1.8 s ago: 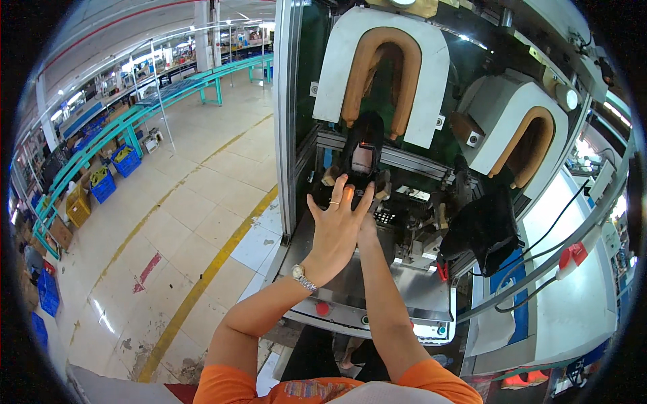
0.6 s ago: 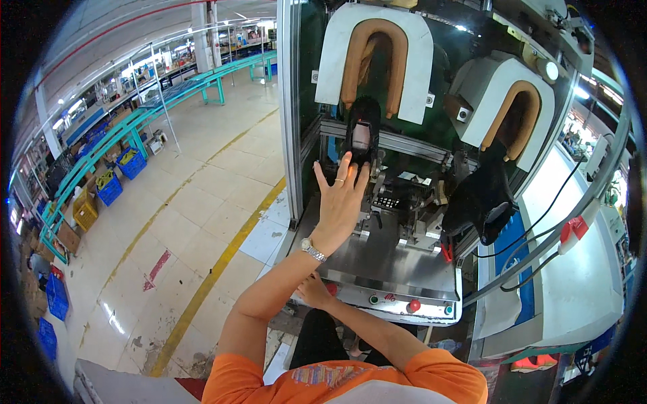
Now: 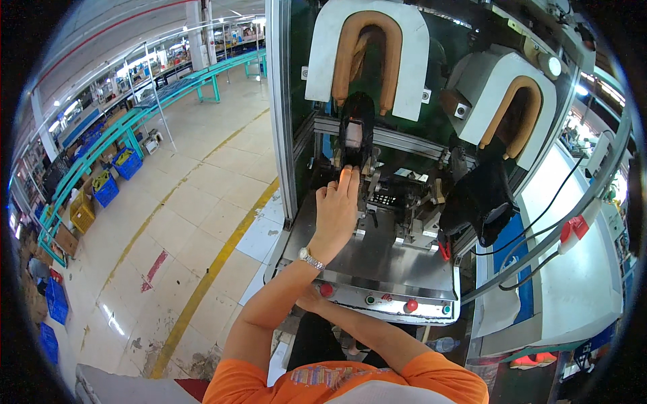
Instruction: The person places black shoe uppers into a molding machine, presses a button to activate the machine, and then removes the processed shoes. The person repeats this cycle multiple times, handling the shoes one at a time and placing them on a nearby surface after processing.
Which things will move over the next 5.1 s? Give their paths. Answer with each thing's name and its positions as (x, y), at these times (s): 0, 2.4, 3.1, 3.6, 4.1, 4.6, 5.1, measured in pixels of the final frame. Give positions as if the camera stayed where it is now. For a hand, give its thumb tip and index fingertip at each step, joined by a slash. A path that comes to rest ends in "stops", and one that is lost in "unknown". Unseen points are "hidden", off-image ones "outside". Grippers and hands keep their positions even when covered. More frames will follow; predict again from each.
black leather boot upper: (356, 131) (350, 143) stops
black leather boot upper: (481, 200) (448, 275) (483, 385) hidden hidden hidden hidden
left hand: (349, 199)/(354, 170) (443, 324)/(448, 305) (408, 347)/(409, 349) (385, 324)/(388, 321) (343, 337)/(345, 333) (341, 335)/(341, 329) (340, 348)/(345, 339)
right hand: (289, 292)/(279, 281) (464, 325)/(488, 290) (496, 383)/(496, 382) (506, 370)/(506, 374) (368, 330)/(378, 319) (372, 330)/(376, 322) (326, 334)/(328, 329)

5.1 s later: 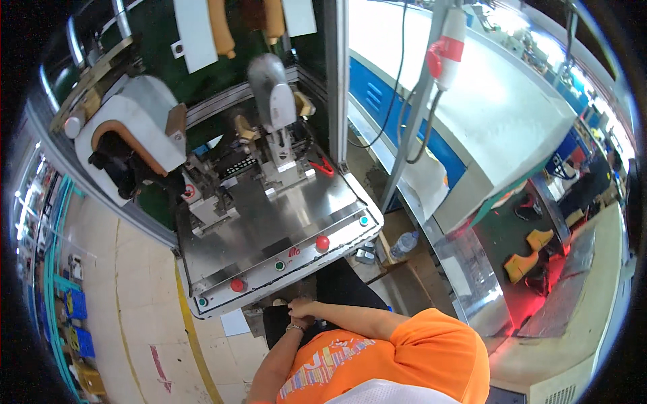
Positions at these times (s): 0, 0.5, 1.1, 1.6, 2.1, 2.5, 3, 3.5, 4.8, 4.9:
left hand: (314, 314)/(312, 303) (319, 309)/(316, 296) (314, 308)/(312, 293) (315, 305)/(314, 290) (320, 311)/(313, 295) (322, 313)/(316, 299) (325, 313)/(321, 300) (322, 312)/(320, 299) (220, 290)/(215, 280) (213, 281)/(208, 270)
right hand: (289, 314)/(289, 307) (290, 315)/(296, 311) (287, 315)/(290, 299) (287, 306)/(292, 299) (292, 308)/(289, 291) (295, 306)/(293, 293) (297, 306)/(298, 293) (298, 305)/(299, 294) (226, 221)/(220, 216) (213, 200)/(209, 194)

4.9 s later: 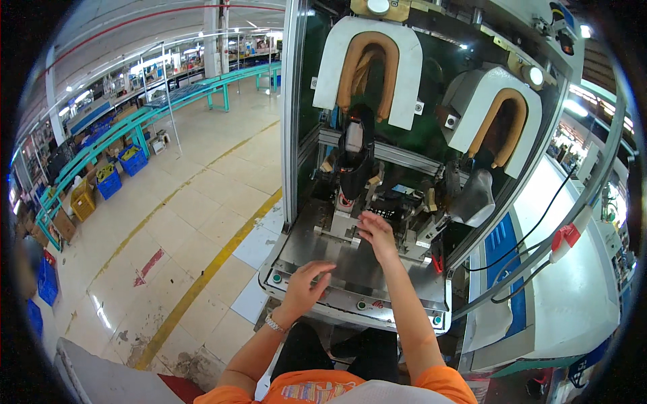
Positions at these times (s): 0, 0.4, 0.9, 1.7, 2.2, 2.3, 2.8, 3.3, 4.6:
black leather boot upper: (355, 151) (353, 151) (365, 211) (413, 320) (427, 335) (424, 338) (433, 347) (416, 375) (520, 379)
left hand: (329, 277)/(334, 267) (323, 268)/(328, 260) (308, 251)/(308, 234) (392, 295)/(397, 299) (405, 328)/(407, 335) (401, 327)/(405, 332) (417, 359)/(422, 354) (432, 360)/(431, 358) (330, 332)/(330, 340)
right hand: (365, 223)/(364, 217) (361, 133)/(366, 118) (413, 202)/(412, 186) (454, 312)/(455, 306) (469, 322)/(468, 316) (469, 326)/(468, 320) (488, 325)/(496, 314) (445, 395)/(451, 380) (369, 338)/(369, 333)

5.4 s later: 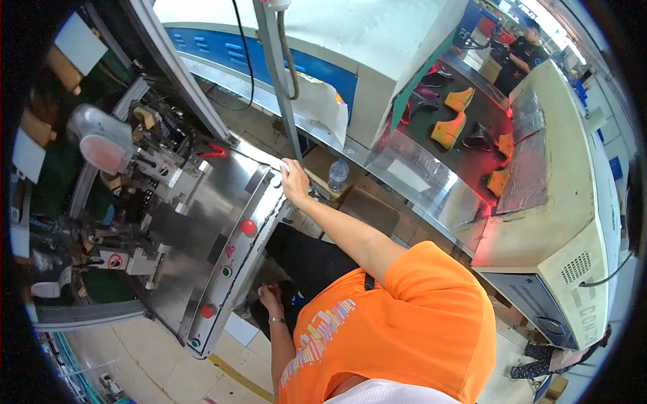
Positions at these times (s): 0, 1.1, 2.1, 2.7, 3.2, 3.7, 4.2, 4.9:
black leather boot upper: (479, 138) (479, 138) (479, 138) (479, 138) (466, 145) (376, 180) (302, 209) (259, 226)
left hand: (264, 282)/(271, 287) (332, 225)/(357, 221) (285, 252)/(282, 263) (252, 295)/(255, 294) (292, 264)/(294, 262) (328, 222)/(345, 179) (308, 233)/(277, 210) (201, 228)/(191, 205)
right hand: (285, 166)/(288, 160) (284, 166)/(287, 161) (314, 168)/(316, 163) (457, 167)/(460, 166) (484, 144)/(483, 138) (428, 248)/(430, 257) (361, 184)/(321, 179) (243, 175)/(231, 189)

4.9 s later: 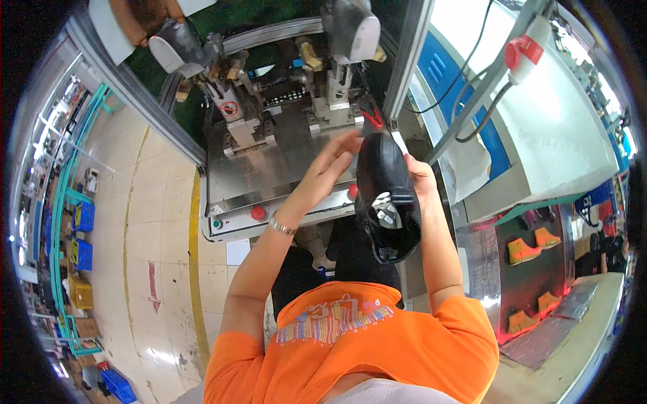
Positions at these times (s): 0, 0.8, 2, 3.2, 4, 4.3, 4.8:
black leather boot upper: (387, 197) (380, 220) (390, 208) (361, 23) (352, 40) stops
left hand: (350, 157)/(353, 136) (367, 196)/(372, 194) (337, 163)/(331, 169) (392, 103)/(401, 60) (354, 118)/(366, 81) (354, 124)/(367, 86) (365, 124)/(367, 82)
right hand: (407, 155)/(387, 155) (402, 187)/(388, 183) (433, 159)/(427, 162) (372, 104)/(351, 95) (355, 88)/(343, 85) (359, 90)/(338, 91) (353, 98)/(342, 95)

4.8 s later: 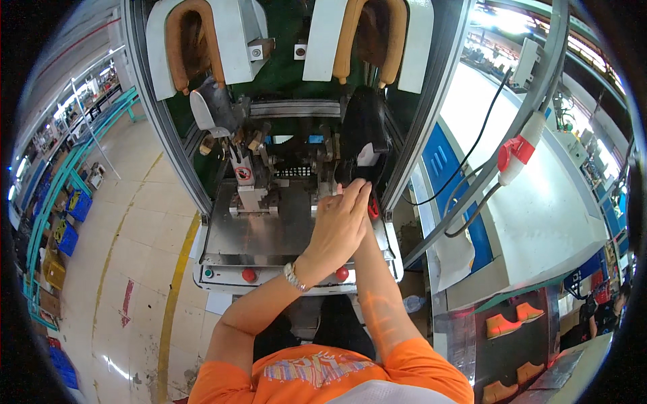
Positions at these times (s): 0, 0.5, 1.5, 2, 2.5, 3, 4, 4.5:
black leather boot upper: (364, 136) (363, 136) (360, 138) (357, 118) (356, 112) (360, 115) (337, 113) (337, 113)
left hand: (360, 220)/(369, 184) (375, 216)/(374, 175) (364, 230)/(363, 216) (364, 185)/(362, 170) (360, 187)/(359, 171) (362, 181)/(361, 169) (336, 276)/(333, 259) (332, 275)/(332, 259)
right hand: (357, 187)/(347, 182) (369, 187)/(359, 179) (386, 268)/(401, 259) (396, 260)/(408, 259) (401, 262)/(404, 263) (401, 262)/(401, 263) (391, 259)/(393, 260) (445, 336)/(451, 332)

